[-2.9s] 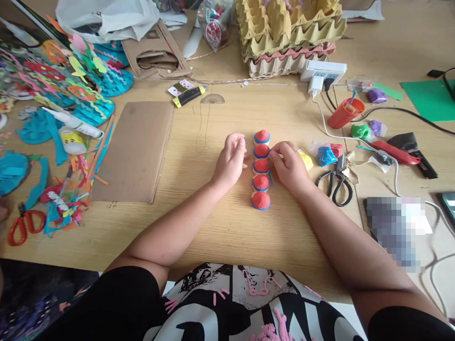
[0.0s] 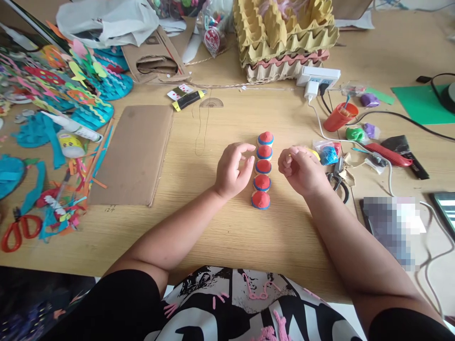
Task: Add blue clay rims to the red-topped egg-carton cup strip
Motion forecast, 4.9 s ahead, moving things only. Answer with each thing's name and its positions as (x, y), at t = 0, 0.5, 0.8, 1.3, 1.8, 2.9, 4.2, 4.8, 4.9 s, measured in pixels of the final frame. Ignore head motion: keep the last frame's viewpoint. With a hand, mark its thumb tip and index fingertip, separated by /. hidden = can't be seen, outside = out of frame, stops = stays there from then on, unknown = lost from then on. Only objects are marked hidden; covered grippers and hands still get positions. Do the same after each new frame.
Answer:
small yellow clay piece: hidden (275, 157) (273, 156) (272, 155) (277, 155) (267, 160) (276, 159) stops
left hand: (252, 158)/(254, 149) (249, 155)/(250, 144) (252, 153)/(253, 142) (244, 147)/(246, 139) (257, 156)/(258, 150) (265, 161)/(264, 161) (254, 155)/(258, 152) stops
right hand: (290, 147)/(290, 162) (278, 149)/(280, 155) (276, 148)/(277, 155) (273, 148)/(276, 154) (280, 149)/(276, 161) (265, 165)/(264, 159) (277, 154)/(274, 159) (275, 155)/(274, 158) (278, 153)/(274, 160)

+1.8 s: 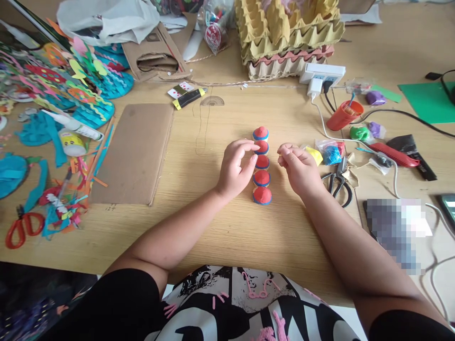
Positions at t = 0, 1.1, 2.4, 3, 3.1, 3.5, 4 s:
small yellow clay piece: (278, 154) (268, 160) (277, 158) (274, 156) (276, 157) (278, 153) (279, 160)
left hand: (257, 155)/(258, 149) (266, 161)/(265, 161) (254, 154)/(258, 152) (255, 155)/(259, 153) (255, 155)/(259, 153) (256, 155)/(258, 152) (263, 160)/(264, 157)
right hand: (282, 148)/(277, 160) (266, 165)/(265, 159) (278, 153)/(275, 159) (277, 155)/(275, 157) (280, 152)/(275, 159) (281, 150)/(278, 155) (280, 151)/(277, 167)

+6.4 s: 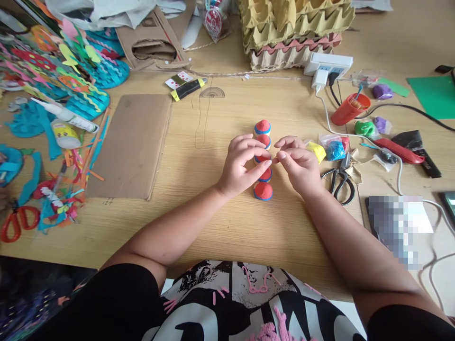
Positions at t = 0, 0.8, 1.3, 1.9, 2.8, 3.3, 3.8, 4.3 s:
left hand: (271, 160)/(269, 158) (267, 155)/(266, 157) (263, 151)/(265, 153) (267, 155)/(267, 155) (270, 162)/(273, 160) stops
right hand: (276, 153)/(271, 162) (268, 159)/(268, 156) (280, 149)/(277, 161) (279, 153)/(275, 164) (280, 151)/(274, 161) (277, 154)/(271, 163) (274, 156)/(269, 164) (273, 156)/(268, 164)

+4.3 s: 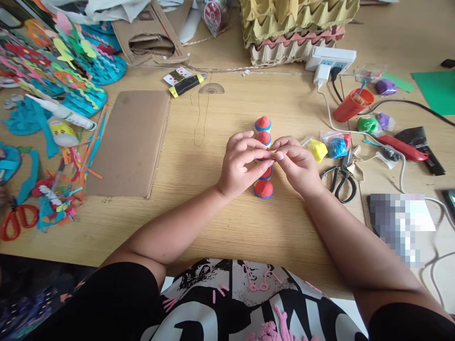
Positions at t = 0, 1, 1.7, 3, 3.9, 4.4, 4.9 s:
right hand: (274, 154)/(269, 161) (276, 154)/(269, 163) (272, 158)/(271, 163) (271, 158)/(268, 159) (270, 159)/(267, 161) (272, 158)/(268, 162) (268, 161)/(269, 154)

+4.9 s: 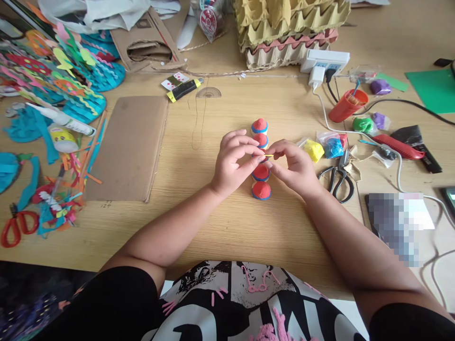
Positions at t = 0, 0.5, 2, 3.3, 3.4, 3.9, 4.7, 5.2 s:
right hand: (264, 163)/(265, 155) (267, 160)/(266, 157) (271, 154)/(269, 164) (271, 155)/(264, 167) (273, 155)/(264, 167) (264, 163)/(261, 151) (272, 153)/(267, 161) (272, 155)/(265, 164)

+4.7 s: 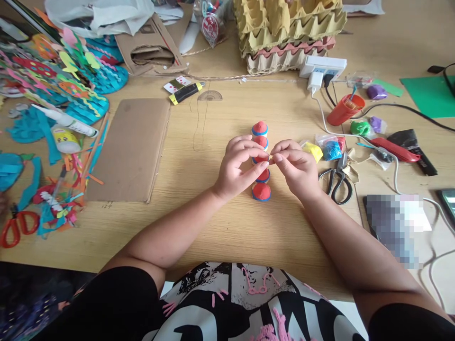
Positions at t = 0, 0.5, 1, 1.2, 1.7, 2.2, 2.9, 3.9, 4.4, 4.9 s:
left hand: (269, 161)/(268, 159) (267, 160)/(267, 160) (266, 158)/(264, 160) (260, 154)/(263, 158) (258, 152)/(262, 155) (267, 160)/(266, 157) (266, 162)/(267, 161) (262, 159)/(263, 157) (265, 161)/(265, 157) (262, 159)/(263, 157)
right hand: (272, 155)/(267, 163) (272, 157)/(266, 165) (264, 164)/(262, 156) (268, 159)/(267, 157) stops

